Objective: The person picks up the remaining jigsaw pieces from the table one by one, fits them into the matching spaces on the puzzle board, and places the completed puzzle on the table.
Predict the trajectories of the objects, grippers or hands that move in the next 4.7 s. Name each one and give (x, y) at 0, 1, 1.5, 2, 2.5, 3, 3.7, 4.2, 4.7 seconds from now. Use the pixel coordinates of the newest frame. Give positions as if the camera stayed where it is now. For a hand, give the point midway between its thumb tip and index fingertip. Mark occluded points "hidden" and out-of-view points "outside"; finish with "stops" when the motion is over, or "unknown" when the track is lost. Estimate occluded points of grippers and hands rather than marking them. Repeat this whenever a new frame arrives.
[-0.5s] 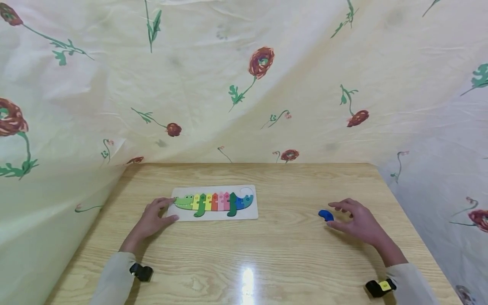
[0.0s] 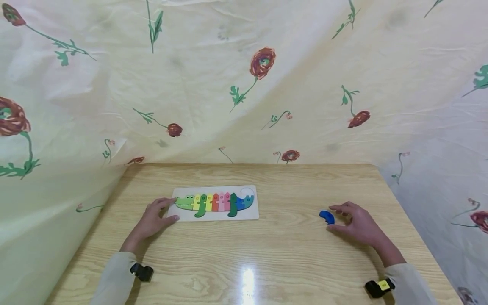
dark blue crocodile tail puzzle piece: (327, 216) (327, 217) (325, 211) (313, 202) (299, 193) (281, 187) (265, 183) (253, 186) (247, 189)
right hand: (337, 218) (336, 221) (333, 216) (322, 207) (308, 197) (291, 190) (274, 186) (261, 189) (256, 191)

